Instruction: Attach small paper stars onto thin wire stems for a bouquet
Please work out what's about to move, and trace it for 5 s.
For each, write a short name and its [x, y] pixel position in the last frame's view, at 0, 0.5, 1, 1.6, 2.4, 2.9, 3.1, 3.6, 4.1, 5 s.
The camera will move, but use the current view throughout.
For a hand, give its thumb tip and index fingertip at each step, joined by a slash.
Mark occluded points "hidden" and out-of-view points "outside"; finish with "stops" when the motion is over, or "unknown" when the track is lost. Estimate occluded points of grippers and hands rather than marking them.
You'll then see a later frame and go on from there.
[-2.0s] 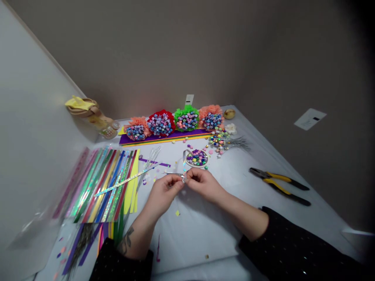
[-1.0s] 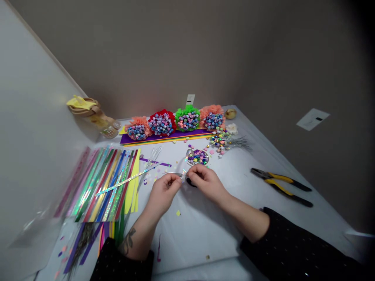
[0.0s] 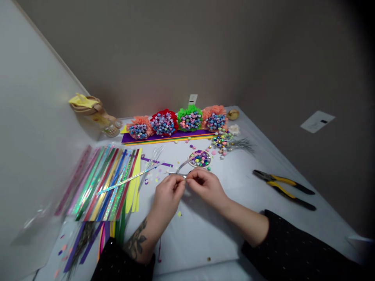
holographic silver paper star strip: [185, 177] [186, 178] [186, 177] [186, 178] [188, 178] [186, 181] [188, 182] [185, 182] [187, 180] [189, 185]

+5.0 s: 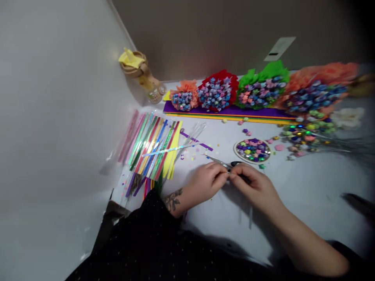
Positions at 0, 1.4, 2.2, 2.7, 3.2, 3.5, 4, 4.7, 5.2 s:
holographic silver paper star strip: [229, 176] [228, 172] [228, 172] [229, 172] [229, 176] [226, 169] [229, 169] [224, 168] [226, 171]
left hand: [225, 175]/[227, 179] [224, 171]/[219, 175] [223, 170]/[219, 173] [226, 172]/[225, 172] [226, 173]/[225, 176] [222, 168]/[221, 171] [225, 169]/[226, 173] [222, 167]/[220, 170] [222, 173]/[220, 176]
right hand: [229, 175]/[232, 180] [231, 177]/[230, 170] [233, 174]/[232, 176] [234, 173]/[236, 178] [233, 175]/[235, 180] [228, 172]/[229, 175] [231, 170]/[232, 173] [228, 167]/[230, 169] [230, 173]/[228, 176]

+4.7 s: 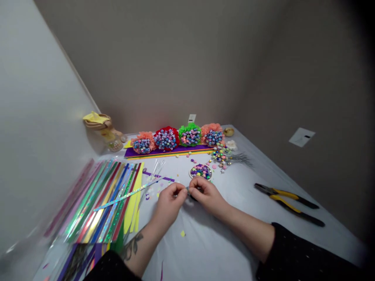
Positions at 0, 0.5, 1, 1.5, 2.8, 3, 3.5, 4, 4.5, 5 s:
left hand: [186, 190]/[186, 195] [187, 193]/[187, 199] [187, 193]/[186, 199] [188, 194]/[187, 201] [186, 200]/[189, 204] [185, 198]/[188, 201] [186, 195]/[187, 200] [187, 195]/[188, 198] [189, 197]/[190, 203] [190, 197]/[187, 203]
right hand: [191, 189]/[193, 191] [193, 192]/[192, 195] [193, 195]/[191, 191] [193, 196]/[191, 194] [192, 197]/[195, 202] [191, 198]/[194, 202] [191, 196]/[194, 200] [194, 193]/[197, 194] [196, 196]/[196, 199] [195, 196]/[196, 201]

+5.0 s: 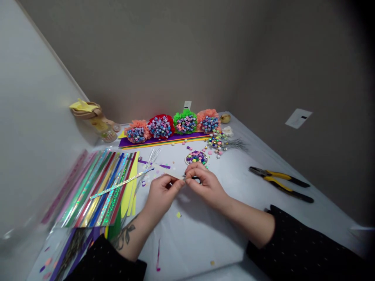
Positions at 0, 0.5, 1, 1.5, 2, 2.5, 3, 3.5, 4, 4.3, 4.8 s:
holographic silver paper star strip: [183, 179] [183, 183] [184, 188] [183, 180] [184, 182] [186, 181] [184, 180] [185, 179] [185, 184] [185, 190] [183, 180]
left hand: [183, 182]/[181, 188] [183, 182]/[182, 188] [181, 185]/[183, 190] [181, 182]/[184, 178] [181, 182]/[185, 180] [183, 184]/[183, 185] [181, 181]/[181, 184] [183, 182]/[183, 185] [183, 182]/[182, 190] [182, 187]/[183, 192] [180, 180]/[180, 187]

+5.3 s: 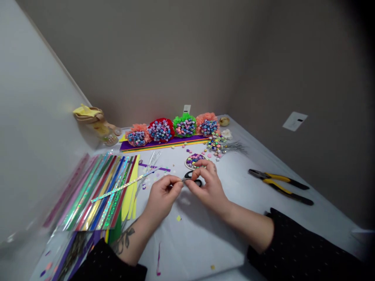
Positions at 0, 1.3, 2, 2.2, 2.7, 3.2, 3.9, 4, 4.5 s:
right hand: [188, 181]/[193, 182] [186, 182]/[189, 187] [185, 187]/[187, 190] [183, 186]/[187, 189] [186, 183]/[189, 182] [187, 185]/[188, 188] [189, 189]/[184, 193] [189, 188]/[184, 189] [187, 182]/[189, 186]

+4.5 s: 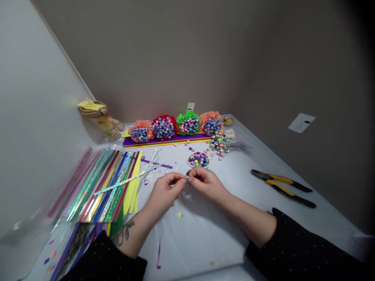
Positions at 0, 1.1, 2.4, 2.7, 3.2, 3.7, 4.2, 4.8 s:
holographic silver paper star strip: [187, 180] [178, 174] [178, 180] [178, 181] [182, 185] [187, 189] [185, 182] [184, 179]
small black-handled scissors: [189, 176] [190, 163] [198, 176] [198, 176] [193, 178] [188, 177] stops
left hand: [185, 181]/[186, 181] [179, 179]/[177, 181] [179, 183]/[176, 185] [180, 182]/[176, 186] [180, 187]/[181, 190] [183, 191]/[186, 195] [182, 183]/[183, 188] [180, 180]/[181, 183]
right hand: [189, 179]/[191, 183] [197, 176]/[198, 173] [211, 184]/[207, 178] [209, 183]/[209, 179] [200, 175]/[197, 176] [190, 192]/[192, 192] [187, 182]/[189, 186] [187, 182]/[191, 185]

